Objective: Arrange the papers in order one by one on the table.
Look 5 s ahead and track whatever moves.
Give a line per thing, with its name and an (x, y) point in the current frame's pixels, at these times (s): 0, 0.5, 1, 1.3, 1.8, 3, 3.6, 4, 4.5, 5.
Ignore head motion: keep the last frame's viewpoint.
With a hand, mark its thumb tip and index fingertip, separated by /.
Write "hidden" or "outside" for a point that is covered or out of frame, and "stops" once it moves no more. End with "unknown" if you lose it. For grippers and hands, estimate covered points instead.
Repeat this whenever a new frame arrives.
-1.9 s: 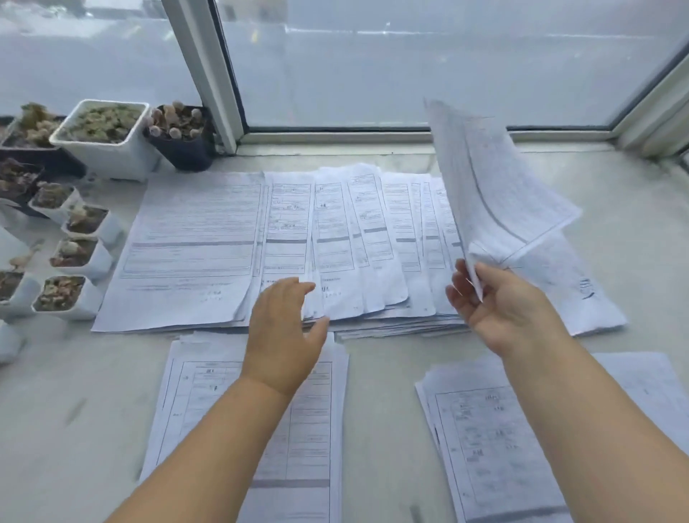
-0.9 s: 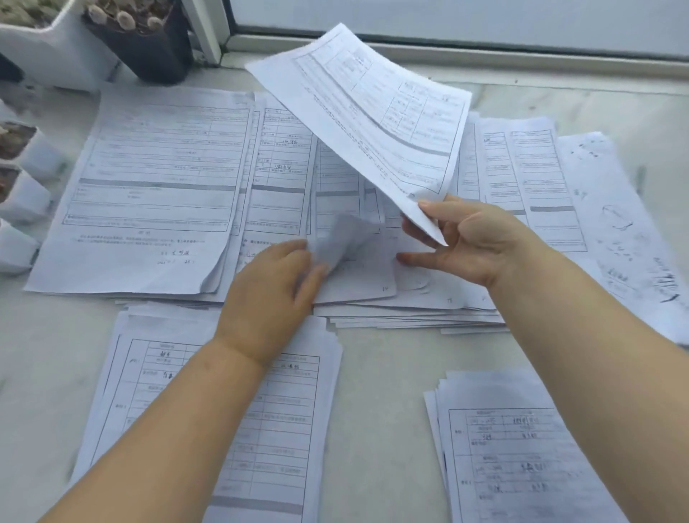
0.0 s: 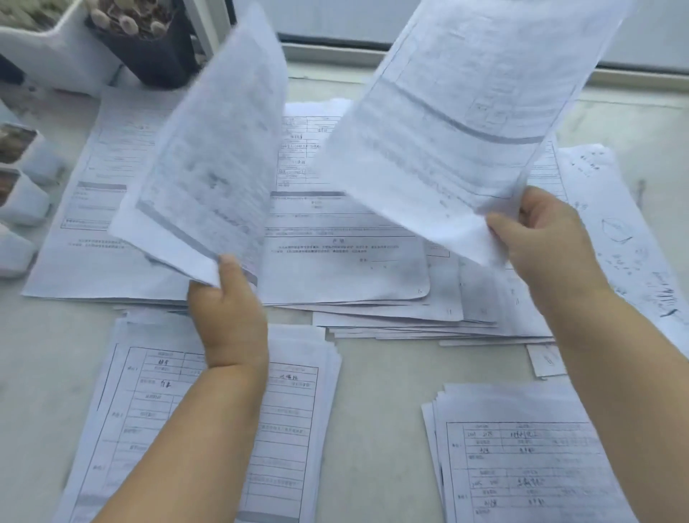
printed paper form: (468, 119) (384, 208) (388, 208) (388, 208) (388, 208) (388, 208) (388, 208) (388, 208) hidden hidden
printed paper form: (205, 496) (205, 496) (205, 496) (205, 496) (205, 496) (205, 496) (192, 495) (190, 507) (307, 391) (360, 88)
small sheaf of printed forms: (215, 167) (338, 187) (340, 195) stops
left hand: (222, 253)/(241, 258) (300, 276)/(319, 237) (314, 311)/(333, 298) outside/(262, 508) outside outside outside outside outside (192, 305)/(192, 246)
right hand: (491, 218)/(478, 211) (392, 250)/(384, 253) (436, 349)/(428, 352) outside outside outside outside outside outside (313, 226)/(286, 230)

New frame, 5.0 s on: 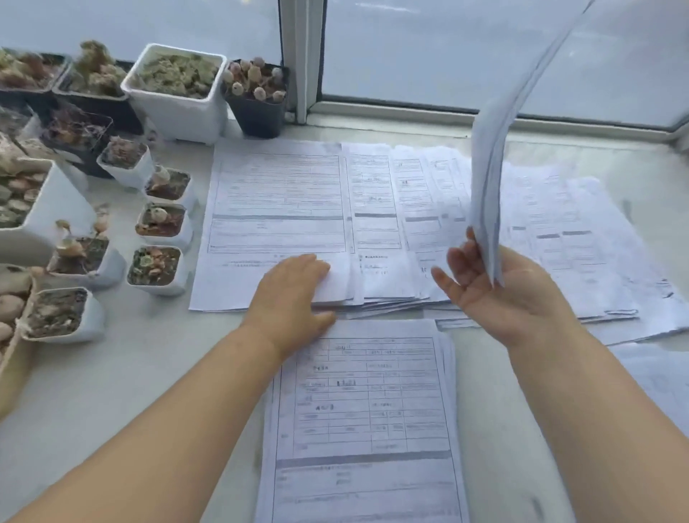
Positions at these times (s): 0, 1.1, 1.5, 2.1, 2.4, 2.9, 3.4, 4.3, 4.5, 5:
printed paper form: (497, 146) (360, 169) (409, 171) (370, 229) stops
printed paper form: (366, 458) (366, 458) (366, 458) (366, 458) (366, 458) (366, 458) (366, 458) (338, 393) stops
signed printed form: (277, 221) (277, 223) (253, 203) (289, 223) stops
left hand: (336, 307)/(327, 261) (337, 298)/(326, 230) (241, 260)/(250, 252) (346, 308)/(346, 284) (324, 326)/(339, 314) outside outside outside outside outside
right hand: (469, 235)/(473, 236) (359, 217)/(354, 219) (428, 223)/(438, 247) (389, 243)/(385, 239) (445, 338)/(443, 345) outside outside outside outside outside

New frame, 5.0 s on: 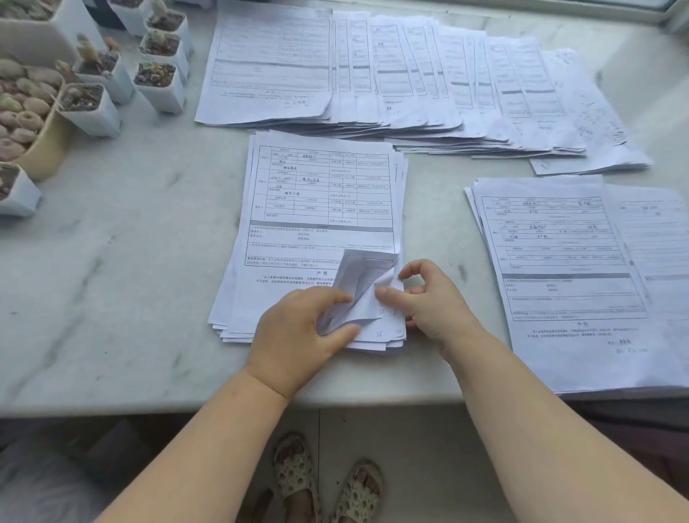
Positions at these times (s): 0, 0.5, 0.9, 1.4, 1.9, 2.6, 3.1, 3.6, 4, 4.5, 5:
printed paper form: (318, 232) (323, 231) (413, 124) outside outside (450, 0) outside outside outside (387, 59) (428, 54)
small sheaf of printed forms: (391, 71) (391, 71) (391, 71) (391, 71) (391, 71) (395, 69) (395, 68) (386, 110) (322, 30) (347, 26) (393, 62)
left hand: (357, 325)/(352, 301) (356, 313)/(352, 325) (340, 215)/(350, 200) (362, 97)/(367, 96) (407, 134)/(398, 118) (402, 105)/(400, 89) (402, 120)/(398, 101) (382, 127)/(381, 98) (332, 76)/(344, 90) (352, 74)/(351, 69) (384, 125)/(384, 118)
right hand: (376, 289)/(396, 279) (380, 277)/(380, 292) (469, 198)/(464, 213) (558, 56)/(556, 52) (459, 55)/(460, 49) (467, 63)/(470, 59) (466, 51)/(465, 48) (434, 57)/(431, 45) (478, 66)/(473, 54) (432, 90)/(434, 102) (431, 85)/(429, 102)

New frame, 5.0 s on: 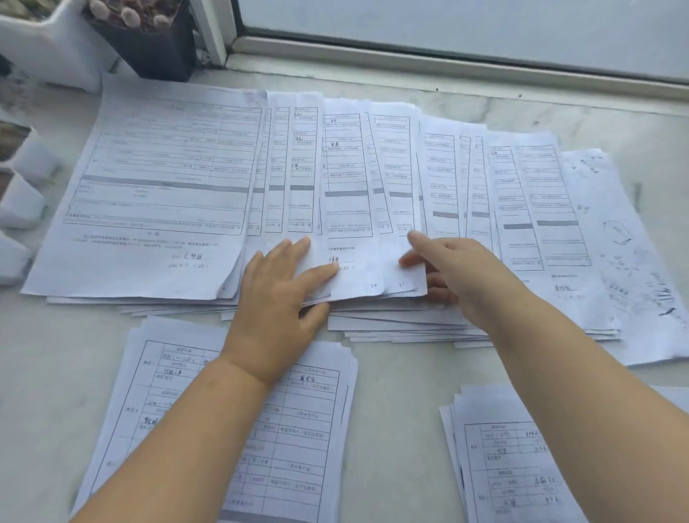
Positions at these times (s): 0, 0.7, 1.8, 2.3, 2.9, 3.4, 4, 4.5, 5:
printed paper form: (221, 485) (221, 485) (221, 485) (221, 485) (221, 485) (221, 485) (221, 485) (212, 501) (215, 500)
left hand: (328, 302)/(334, 272) (340, 300)/(337, 266) (334, 270)/(340, 273) (368, 280)/(354, 263) (359, 285)/(364, 218) (355, 362)/(380, 341) outside outside outside
right hand: (401, 240)/(397, 263) (391, 267)/(394, 269) (416, 262)/(405, 230) (394, 234)/(417, 223) (427, 219)/(429, 222) (456, 472)/(449, 480) outside outside outside

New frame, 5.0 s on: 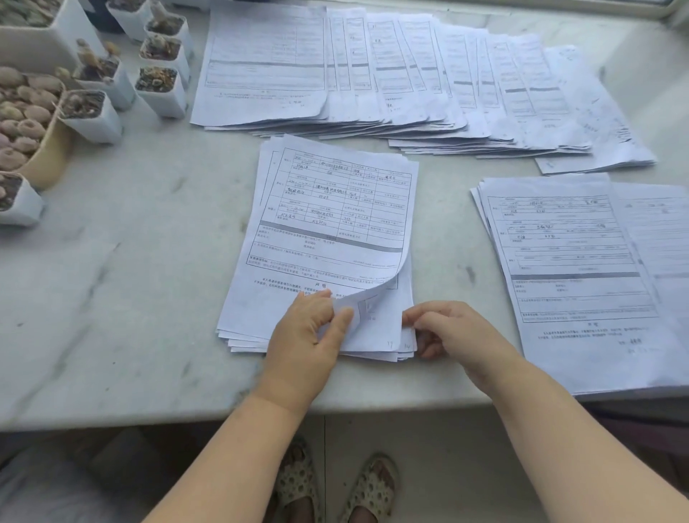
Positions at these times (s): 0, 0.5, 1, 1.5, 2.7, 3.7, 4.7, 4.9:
printed paper form: (326, 243) (325, 242) (342, 216) outside (463, 17) (533, 17) (446, 78) (450, 74)
small sheaf of printed forms: (389, 69) (389, 69) (389, 69) (389, 69) (389, 69) (399, 81) (393, 67) (396, 62)
left hand: (346, 311)/(332, 339) (375, 348)/(367, 320) (358, 319)/(361, 302) (418, 188)/(417, 165) (465, 126)/(439, 102) (407, 94)/(410, 83) (427, 107)/(427, 115) (432, 88)/(429, 109)
right hand: (416, 324)/(392, 327) (395, 313)/(388, 322) (411, 250)/(429, 266) (661, 157)/(659, 154) (487, 74)/(490, 67) (560, 56)/(546, 55) (462, 94)/(472, 82) (457, 94)/(453, 109)

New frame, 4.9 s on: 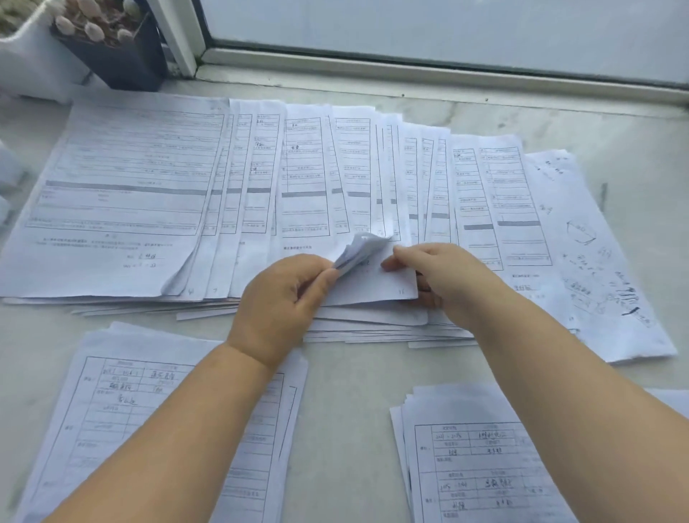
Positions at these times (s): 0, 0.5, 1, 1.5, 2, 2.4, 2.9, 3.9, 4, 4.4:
printed paper form: (151, 480) (151, 480) (151, 480) (151, 480) (151, 480) (151, 480) (151, 480) (169, 481) (172, 478) (174, 477)
left hand: (335, 266)/(334, 287) (323, 264)/(320, 283) (352, 286)/(344, 265) (338, 275)/(336, 264) (353, 349)/(371, 329) outside outside outside outside outside
right hand: (386, 249)/(381, 268) (384, 272)/(384, 272) (380, 263)/(378, 269) (403, 255)/(416, 255) (476, 375)/(469, 377) outside outside outside outside outside

